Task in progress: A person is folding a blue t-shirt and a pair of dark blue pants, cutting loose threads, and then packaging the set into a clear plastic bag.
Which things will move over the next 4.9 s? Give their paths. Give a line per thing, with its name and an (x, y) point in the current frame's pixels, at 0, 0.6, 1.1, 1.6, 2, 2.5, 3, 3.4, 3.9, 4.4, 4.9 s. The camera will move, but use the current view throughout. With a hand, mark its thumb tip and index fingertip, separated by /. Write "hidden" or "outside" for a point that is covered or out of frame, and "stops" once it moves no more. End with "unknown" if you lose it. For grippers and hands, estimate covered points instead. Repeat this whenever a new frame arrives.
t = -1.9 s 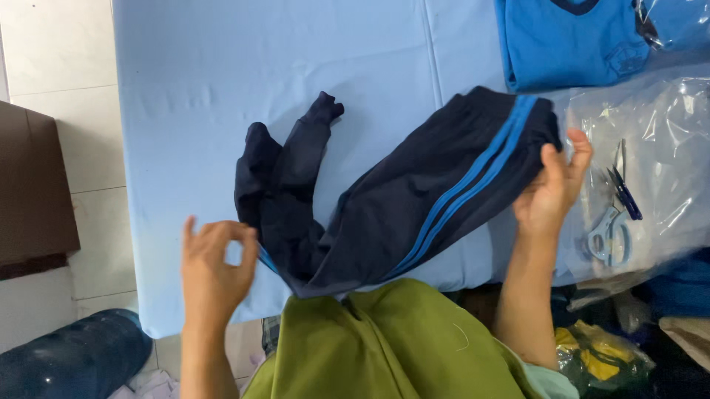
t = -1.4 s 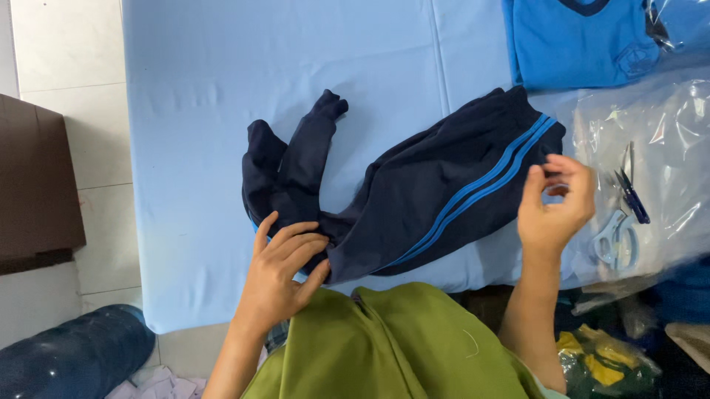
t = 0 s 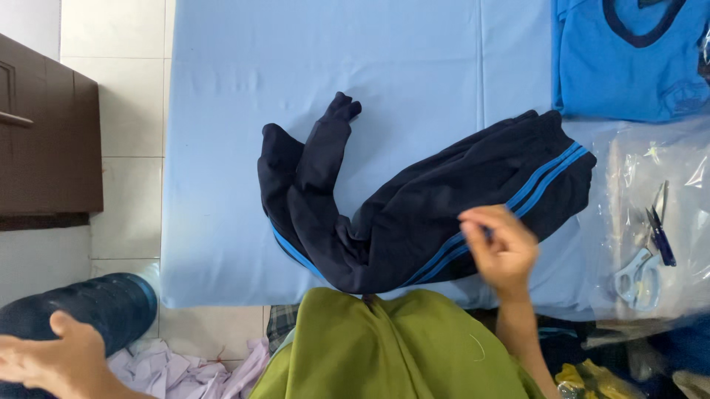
navy track pants with blue stripes: (410, 216) (421, 215) (356, 127) (392, 155) (387, 155) (387, 152) (385, 157) (389, 158) (390, 158) (386, 158) (383, 159)
small dark thread snips: (660, 238) (657, 232) (703, 238) (440, 239) (445, 243) (404, 253) (414, 239) (413, 237) (406, 238) (401, 241) (399, 242)
left hand: (49, 307)/outside (298, 162)/(294, 152) (238, 159)/(215, 155) (338, 248)/(356, 242) (391, 278)/(388, 251) (365, 251)/(374, 246) (344, 227)/(363, 240) (328, 225)/(366, 237) (343, 226)/(364, 246) (325, 222)/(319, 214) (359, 262)/(354, 243)
right hand: (466, 228)/(465, 225) (642, 244)/(676, 234) (690, 243)/(687, 244) (422, 248)/(421, 230) (418, 246)/(414, 244) (391, 261)/(394, 236) (403, 255)/(401, 259) (407, 250)/(413, 272) (406, 255)/(419, 278) (387, 265)/(402, 278) (388, 258)/(396, 276)

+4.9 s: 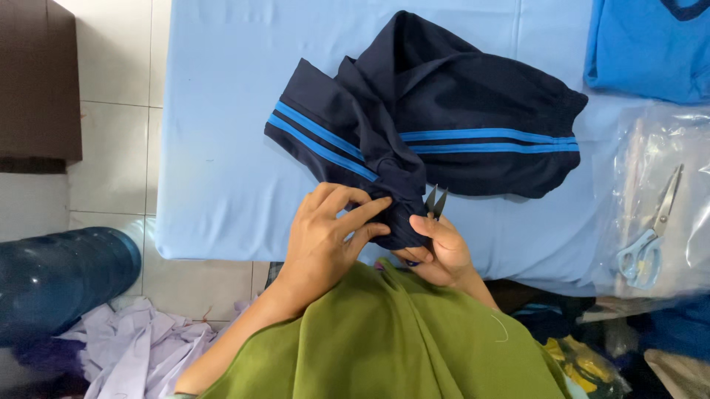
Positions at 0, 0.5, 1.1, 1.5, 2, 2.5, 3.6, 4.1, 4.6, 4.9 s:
small dark thread snips: (434, 208) (433, 211) (428, 214) (446, 217) (455, 214) (447, 212) (472, 203) (535, 207) (489, 214) (478, 223)
left hand: (389, 227)/(388, 206) (379, 220)/(382, 227) (299, 235)/(305, 248) (334, 219)/(332, 217) (160, 278)/(154, 277) (356, 224)/(342, 177) (93, 290)/outside (77, 211)/(76, 208) (425, 221)/(423, 219) (432, 216)/(416, 207)
right hand: (412, 227)/(420, 246) (416, 237)/(425, 255) (403, 236)/(414, 252) (402, 222)/(421, 225) (412, 216)/(430, 221) (405, 217)/(421, 222) (437, 212)/(453, 198) (506, 216)/(498, 204) (478, 233)/(464, 227) (454, 262)/(452, 240)

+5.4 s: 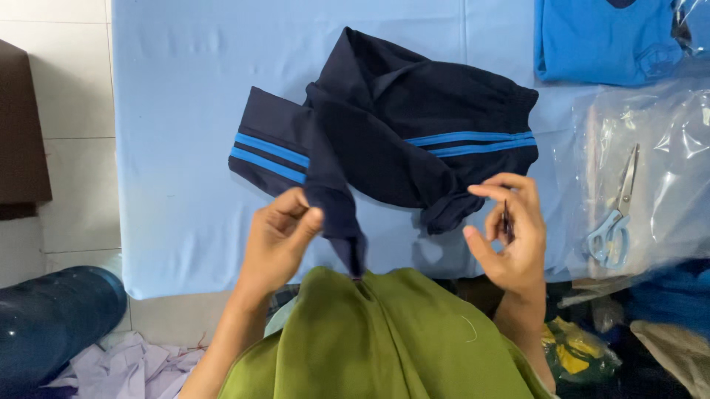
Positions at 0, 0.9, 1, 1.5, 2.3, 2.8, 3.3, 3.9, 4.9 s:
navy track pants with blue stripes: (377, 131) (384, 136) (386, 137) (387, 137) stops
small dark thread snips: (506, 222) (419, 218) (418, 218) (410, 204) (404, 211) (399, 209) (397, 210) (394, 214) (400, 215)
left hand: (327, 215)/(324, 222) (343, 230)/(357, 232) (329, 228)/(347, 229) (355, 237)/(357, 244) (317, 237)/(352, 230) (336, 228)/(345, 211) (357, 250)/(351, 242) (336, 243)/(334, 240) (170, 250)/(175, 254)
right hand: (472, 226)/(475, 196) (381, 231)/(390, 236) (389, 233)/(397, 240) (389, 212)/(385, 220) (389, 228)/(364, 224) (377, 230)/(362, 209) (389, 216)/(377, 242) (384, 225)/(363, 207) (381, 225)/(374, 216)

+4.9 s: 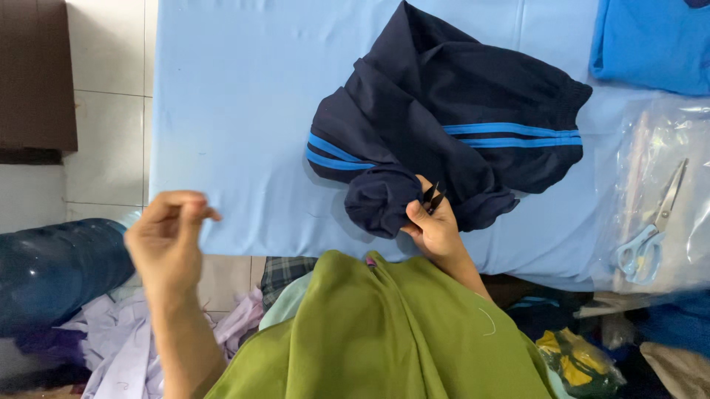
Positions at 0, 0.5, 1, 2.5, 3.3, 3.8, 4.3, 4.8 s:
small dark thread snips: (432, 199) (438, 192) (432, 192) (439, 186) (449, 192) (442, 187) (444, 190) (419, 222)
left hand: (201, 204)/(205, 208) (54, 291)/outside (384, 217)/(385, 210) (266, 218)/(290, 233) (382, 227)/(379, 194) (388, 228)/(388, 214) (370, 219)/(384, 231) (373, 210)/(387, 217)
right hand: (411, 206)/(403, 198) (419, 200)/(402, 193) (412, 198)/(399, 185) (404, 188)/(409, 195) (411, 210)/(416, 200) (438, 219)/(407, 167) (414, 214)/(409, 188) (400, 228)/(401, 221)

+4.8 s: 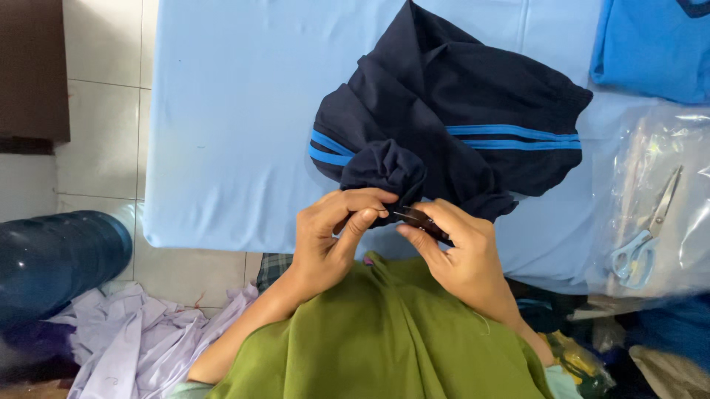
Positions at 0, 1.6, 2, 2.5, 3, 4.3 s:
navy track pants with blue stripes: (435, 120) (442, 120) (441, 120) (440, 117) (436, 118) (451, 113)
small dark thread snips: (422, 222) (473, 207) (445, 204) (455, 178) (448, 208) (460, 260)
left hand: (377, 209)/(391, 217) (91, 302)/outside (120, 194)/(91, 181) (358, 218)/(379, 215) (405, 245)/(387, 213) (284, 251)/(310, 207)
right hand: (402, 227)/(404, 220) (438, 208)/(439, 169) (417, 224)/(430, 219) (441, 212)/(430, 211) (406, 212)/(425, 223) (430, 259)/(422, 249)

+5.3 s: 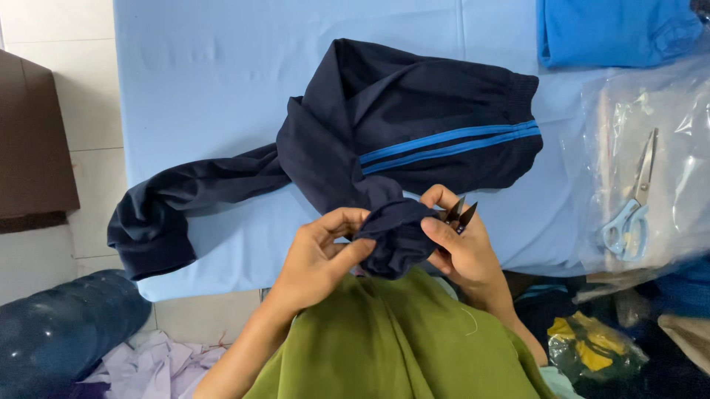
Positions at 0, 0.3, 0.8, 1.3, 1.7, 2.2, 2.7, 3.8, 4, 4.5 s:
navy track pants with blue stripes: (361, 139) (356, 142) (355, 146) (356, 146) (348, 149) (356, 146) (348, 146) (348, 147) (351, 145) (359, 141)
small dark thread snips: (459, 217) (434, 216) (434, 199) (419, 199) (411, 220) (405, 204) (414, 192) (417, 201) (422, 202) hidden
left hand: (375, 251)/(376, 228) (354, 237)/(372, 219) (367, 251)/(379, 243) (330, 209)/(356, 229) (355, 246)/(368, 224) (347, 209)/(365, 206) (369, 252)/(363, 241) (364, 239)/(361, 235) (362, 234)/(360, 237) (314, 234)/(324, 245)
right hand: (425, 228)/(426, 224) (402, 246)/(390, 222) (424, 220)/(396, 229) (396, 225)/(381, 203) (388, 268)/(376, 223) (395, 220)/(372, 214) (415, 196)/(366, 216) (411, 196)/(377, 183) (411, 205)/(389, 184) (425, 185)/(384, 178)

